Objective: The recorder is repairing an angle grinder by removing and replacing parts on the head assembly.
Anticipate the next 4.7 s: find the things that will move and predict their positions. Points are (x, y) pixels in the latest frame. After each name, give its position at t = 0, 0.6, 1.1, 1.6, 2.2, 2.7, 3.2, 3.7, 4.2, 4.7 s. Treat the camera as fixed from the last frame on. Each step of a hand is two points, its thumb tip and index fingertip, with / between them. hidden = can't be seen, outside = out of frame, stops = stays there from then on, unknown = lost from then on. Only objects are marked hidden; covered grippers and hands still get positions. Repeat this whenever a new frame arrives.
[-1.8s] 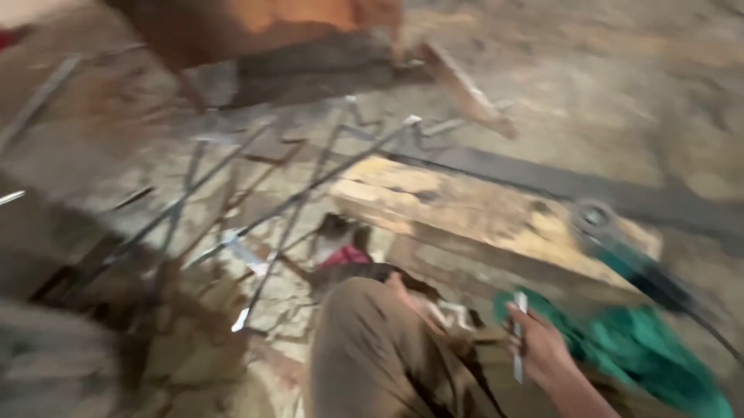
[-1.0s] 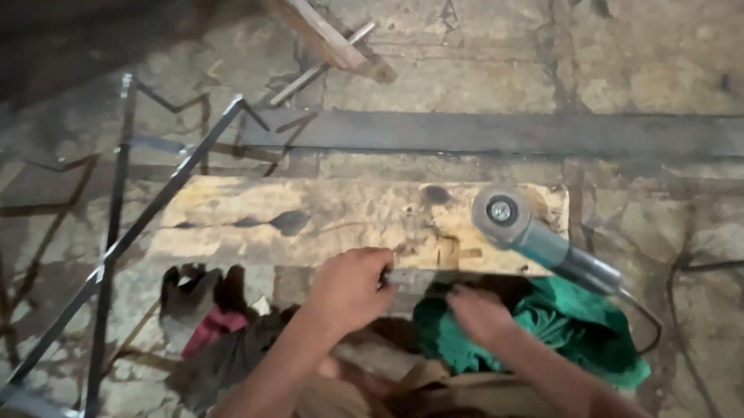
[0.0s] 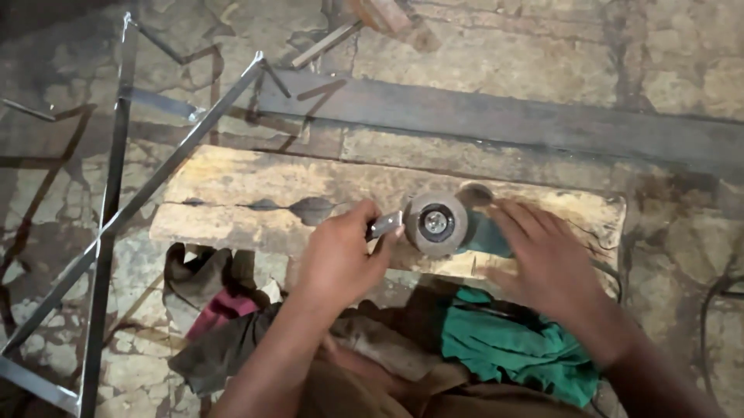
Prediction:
green and black angle grinder: (486, 235) (470, 209) (470, 209) (457, 207) (474, 207) (464, 206) (459, 206) (453, 205) (460, 191) (459, 198)
flat metal pin spanner: (384, 225) (345, 193) (394, 164) (407, 163) (407, 165) (416, 170) (424, 167) (425, 172) (428, 173) (430, 181)
short steel rod: (494, 309) (469, 290) (470, 264) (509, 218) (450, 200) (439, 206) (501, 209) (459, 168) (601, 137) (465, 185)
left hand: (393, 230)/(373, 222) (366, 198)/(359, 193) (404, 175)/(399, 161) (415, 168)/(409, 146) (411, 176)/(391, 170) (410, 183)/(406, 165) (416, 182)/(411, 178) (415, 185)/(411, 176) (416, 194)/(411, 187) (420, 194)/(413, 186)
right hand: (483, 278)/(495, 214) (473, 293)/(470, 278) (479, 293)/(458, 262) (490, 224)/(506, 202) (423, 233)/(443, 175) (418, 236)/(439, 177) (493, 227)/(490, 211) (491, 192)/(476, 204) (521, 201)/(504, 217) (500, 208)/(494, 217)

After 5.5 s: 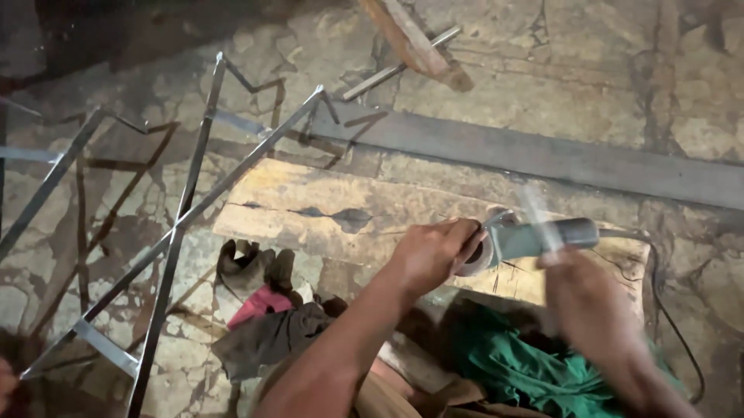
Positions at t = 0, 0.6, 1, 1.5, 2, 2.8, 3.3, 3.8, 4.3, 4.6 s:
green and black angle grinder: (520, 240) (527, 236) (529, 237) (534, 244) (530, 240) (530, 238) (538, 239) (531, 237) (539, 238) (544, 242)
flat metal pin spanner: (489, 222) (499, 220) (470, 202) (483, 216) (491, 220) (497, 226) (496, 231) (499, 229) (492, 229) (506, 230)
short steel rod: (544, 226) (611, 228) (591, 268) (569, 270) (557, 268) (540, 257) (530, 250) (528, 248) (526, 245) hidden
left hand: (482, 235)/(473, 230) (485, 237)/(474, 233) (478, 217)/(470, 212) (483, 231)/(477, 220) (486, 231)/(480, 217) (484, 238)/(482, 227) (489, 240)/(482, 234) (482, 242)/(474, 234) (485, 245)/(478, 236) (489, 251)/(486, 244)
right hand: (559, 255)/(542, 261) (549, 253)/(539, 272) (589, 293)/(564, 283) (569, 295)/(548, 286) (557, 293)/(536, 286) (598, 296)/(585, 279) (558, 287)/(548, 300) (601, 283)/(580, 290) (605, 274)/(580, 278) (585, 297)/(598, 282)

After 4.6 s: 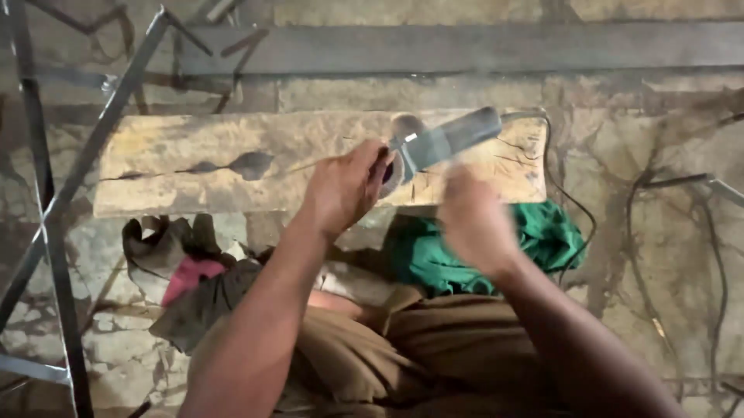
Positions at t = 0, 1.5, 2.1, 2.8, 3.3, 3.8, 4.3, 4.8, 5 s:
green and black angle grinder: (435, 144) (418, 149) (408, 144) (419, 147) stops
flat metal pin spanner: (398, 143) (364, 178) (350, 132) (374, 129) (376, 136) (391, 141) (401, 140) (403, 146) (394, 138)
short steel rod: hidden (490, 146) (465, 150) (442, 164) (447, 162) (480, 139) hidden hidden hidden
left hand: (388, 170)/(382, 164) (392, 209)/(346, 170) (355, 140)/(364, 128) (380, 146)/(372, 131) (372, 152)/(368, 131) (378, 157)/(373, 146) (387, 158)/(384, 146) (388, 161)/(385, 144) (382, 157)/(381, 146)
right hand: (485, 185)/(494, 168) (482, 169)/(475, 176) (457, 177)/(442, 167) (440, 189)/(431, 188) (450, 186)/(436, 181) (472, 174)/(464, 168) (483, 211)/(472, 201) (431, 207)/(427, 213) (491, 185)/(482, 203)

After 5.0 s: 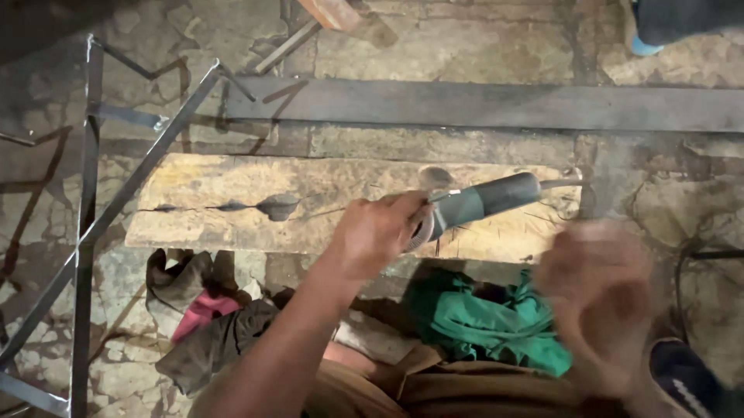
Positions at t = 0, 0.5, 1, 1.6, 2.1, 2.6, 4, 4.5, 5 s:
green and black angle grinder: (467, 206) (469, 208) (468, 205) (465, 199) (466, 205) (459, 195) (458, 204) (472, 212) (463, 228)
flat metal pin spanner: (438, 196) (443, 199) (429, 198) (433, 196) (430, 202) (430, 201) (410, 208) (418, 206) (370, 199)
short steel rod: hidden hidden (452, 227) (591, 182) (488, 202) (462, 207) (400, 283) stops
left hand: (425, 213)/(424, 202) (426, 214)/(421, 202) (419, 214)/(415, 202) (413, 212)/(411, 198) (410, 212)/(413, 203) (416, 209)/(414, 203) (414, 222)/(406, 207) (422, 223)/(414, 212) (399, 210)/(379, 210)
right hand: (528, 251)/(516, 266) (618, 242)/(587, 244) (479, 250)/(469, 255) (479, 251)/(484, 250) (480, 244)/(477, 254) (489, 240)/(481, 264) (438, 305)/(440, 299) (498, 223)/(494, 179) (480, 264)/(504, 220)

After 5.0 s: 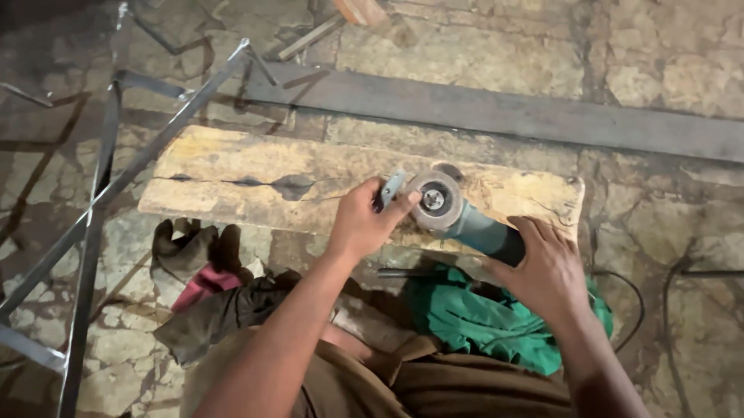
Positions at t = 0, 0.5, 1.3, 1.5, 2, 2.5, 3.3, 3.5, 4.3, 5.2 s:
green and black angle grinder: (474, 226) (477, 228) (469, 226) (490, 233) (492, 238) (503, 221) (497, 218) stops
flat metal pin spanner: (389, 190) (406, 203) (399, 170) (483, 213) (576, 249) (551, 235) (560, 229) (565, 239) (490, 199) (487, 203)
left hand: (417, 203)/(396, 202) (443, 234)/(420, 198) (400, 207)/(389, 176) (456, 238)/(461, 212) (461, 254)/(459, 157) (468, 247)/(428, 176) (465, 252)/(424, 178) (462, 250)/(433, 169) (444, 252)/(443, 178) (446, 248)/(443, 174)
right hand: (489, 261)/(515, 221) (460, 200)/(476, 175) (474, 223)/(473, 184) (496, 244)/(507, 206) (574, 241)/(575, 230) (533, 246)/(546, 209) (528, 237)/(562, 208) (571, 210)/(561, 213) (529, 196)/(521, 188) (518, 200)/(509, 195)

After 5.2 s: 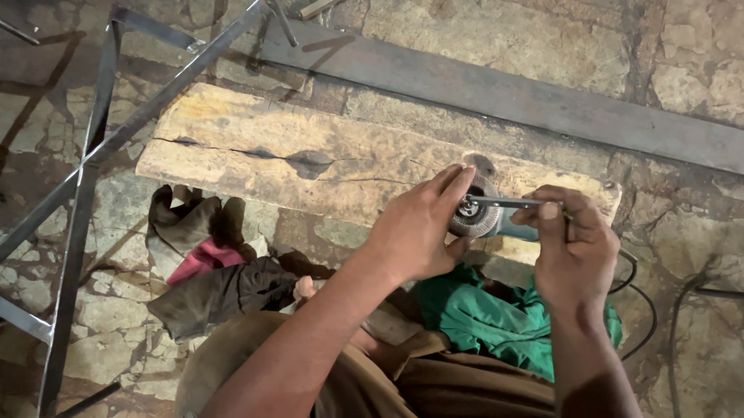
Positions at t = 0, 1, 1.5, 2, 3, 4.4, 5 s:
green and black angle grinder: (514, 221) (517, 222) (521, 224) (524, 222) (527, 223) (529, 206) (525, 202)
flat metal pin spanner: (509, 202) (530, 199) (526, 200) (518, 200) (521, 203) (519, 205) (468, 153)
short steel rod: hidden hidden hidden hidden (441, 269) hidden (677, 201)
left hand: (457, 244)/(465, 165) (469, 248)/(453, 168) (474, 244)/(456, 171) (476, 253)/(477, 167) (500, 213)/(504, 191) (497, 215)/(501, 194) (473, 173)/(471, 173)
right hand: (544, 203)/(534, 195) (575, 198)/(573, 191) (570, 198)/(570, 193) (553, 203)/(552, 193) (441, 281)/(443, 276) (740, 317)/(698, 297) (648, 219)/(631, 211)

